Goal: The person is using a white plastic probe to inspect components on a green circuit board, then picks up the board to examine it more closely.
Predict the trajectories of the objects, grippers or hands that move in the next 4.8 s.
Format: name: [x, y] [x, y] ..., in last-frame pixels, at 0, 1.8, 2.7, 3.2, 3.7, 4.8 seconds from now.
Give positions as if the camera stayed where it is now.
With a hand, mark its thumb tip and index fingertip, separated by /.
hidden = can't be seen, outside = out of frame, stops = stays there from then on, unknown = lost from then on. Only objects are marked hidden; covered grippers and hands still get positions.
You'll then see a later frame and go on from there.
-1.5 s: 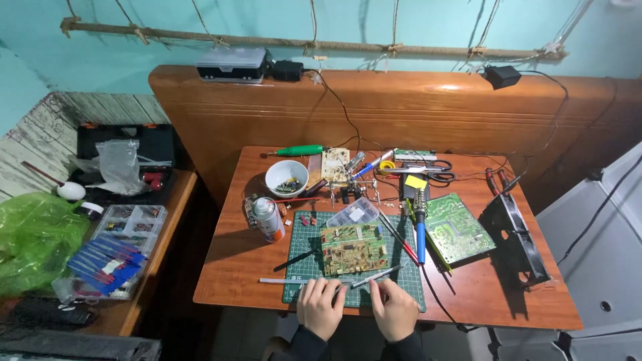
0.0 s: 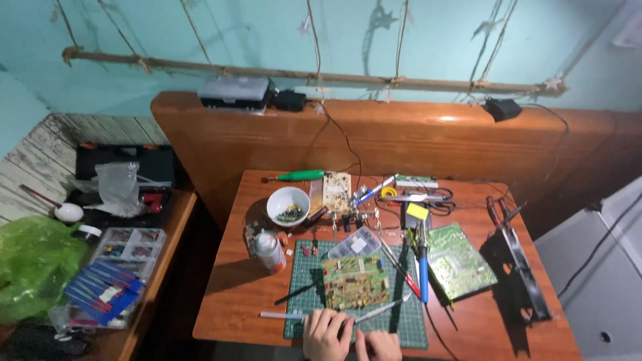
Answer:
left hand: [352, 317]/[346, 323] [356, 319]/[351, 329] [349, 323]/[345, 328] [347, 325]/[341, 332] [350, 303]/[349, 309] [347, 321]/[340, 328]

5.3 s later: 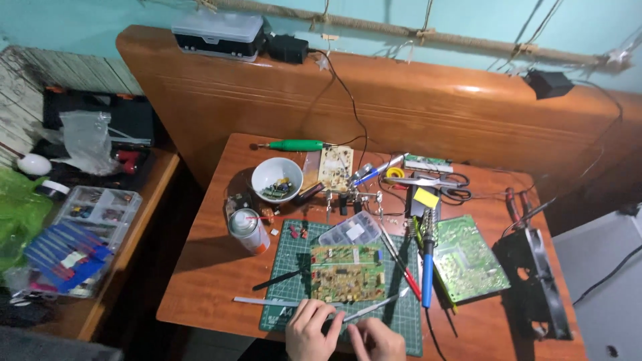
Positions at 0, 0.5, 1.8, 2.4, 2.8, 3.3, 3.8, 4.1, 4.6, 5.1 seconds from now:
silver craft knife: [376, 306] [376, 306] [391, 348] [376, 340] outside [412, 356] [417, 356] [411, 351] [387, 356] outside
thin white-grey plastic strip: [282, 303] [282, 303] [252, 328] [322, 307] [261, 322] [288, 319] stops
left hand: [343, 311]/[334, 315] [347, 318]/[337, 315] [312, 316]/[302, 316] [317, 307]/[314, 310] [319, 312]/[315, 307] [326, 318]/[316, 315] stops
right hand: [350, 324]/[356, 339] [354, 330]/[354, 340] [392, 338]/[374, 345] [366, 314]/[361, 321] [397, 332]/[401, 336] [407, 340]/[416, 338] [411, 340]/[413, 339] [406, 341]/[407, 339] [381, 350]/[382, 349] [398, 343]/[399, 341]

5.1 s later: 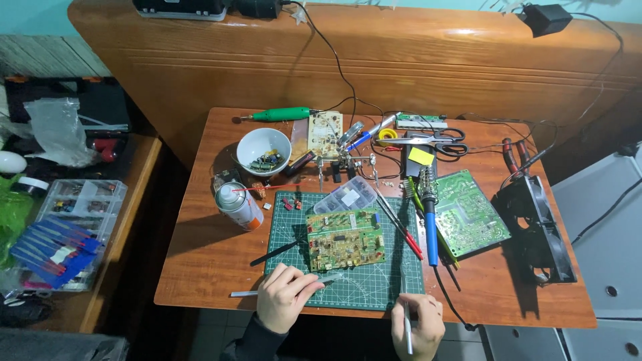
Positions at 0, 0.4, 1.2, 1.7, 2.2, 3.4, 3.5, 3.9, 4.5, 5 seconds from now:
silver craft knife: [407, 323] [414, 311] [413, 307] [402, 316] [370, 320] [376, 314] [375, 313] [374, 311] [377, 311] [386, 304]
left hand: [322, 284]/[315, 279] [320, 284]/[314, 280] [320, 283]/[313, 280] [319, 282]/[312, 281] [320, 284]/[313, 281] [318, 279]/[313, 257] [317, 273]/[310, 248] [315, 266]/[308, 242] [320, 267]/[310, 247] [328, 284]/[321, 276]
right hand: [400, 300]/[401, 298] [408, 299]/[409, 299] [407, 297]/[409, 295] [396, 309]/[396, 308] [363, 316]/[362, 318] [365, 304]/[364, 305] [365, 302]/[364, 303] [362, 301]/[362, 302] [367, 300]/[364, 299] [388, 293]/[377, 294]

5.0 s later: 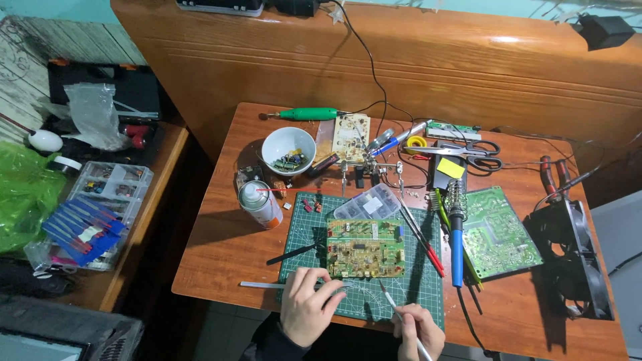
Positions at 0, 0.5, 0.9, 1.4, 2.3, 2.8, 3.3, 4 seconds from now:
silver craft knife: [403, 321] [397, 330] [399, 330] [427, 314] [397, 329] [393, 328] [394, 328] [421, 314]
left hand: [344, 293]/[338, 285] [355, 297]/[350, 291] [356, 296]/[353, 290] [362, 293]/[358, 287] [346, 288]/[340, 284] [343, 285]/[342, 284] [343, 286]/[342, 285] [346, 290]/[343, 290]
right hand: [406, 310]/[395, 309] [396, 313]/[387, 326] [401, 314]/[390, 326] [426, 299]/[419, 298] [388, 314]/[385, 317] [383, 315]/[385, 322] [386, 316]/[385, 322] [418, 300]/[415, 299]

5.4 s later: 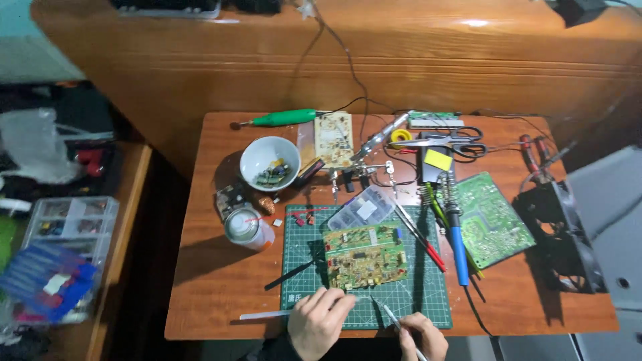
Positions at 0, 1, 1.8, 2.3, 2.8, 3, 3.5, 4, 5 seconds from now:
silver craft knife: [404, 334] outside [417, 350] [398, 351] [392, 346] [390, 345] [391, 340] stops
thin white-grey plastic strip: [290, 313] [293, 341] [296, 332] [302, 332] [301, 333] [303, 330] [306, 321] stops
left hand: [353, 299]/[350, 301] [346, 306]/[345, 301] [353, 306]/[352, 299] [360, 310]/[357, 306] [358, 309]/[358, 302] [359, 310]/[361, 302] [362, 305]/[357, 323] stops
right hand: [404, 322]/[400, 321] [390, 345]/[378, 351] [411, 331]/[398, 330] [384, 331]/[387, 339] [381, 329]/[388, 335] [380, 331]/[386, 337] [384, 333]/[391, 342] [387, 328]/[391, 337] [386, 328]/[390, 339]

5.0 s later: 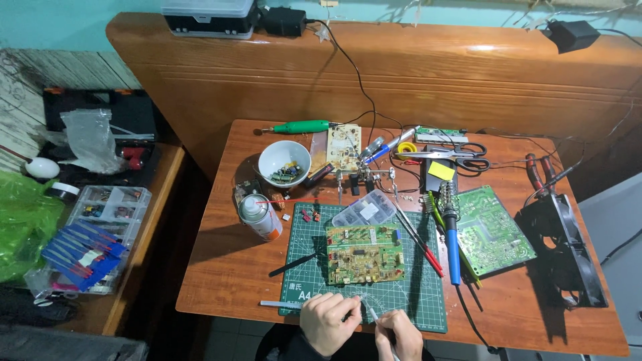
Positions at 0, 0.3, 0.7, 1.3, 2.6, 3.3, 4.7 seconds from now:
left hand: [356, 297]/[349, 314] [357, 297]/[351, 311] [356, 297]/[351, 312] [359, 302]/[357, 299] [360, 298]/[348, 318] stops

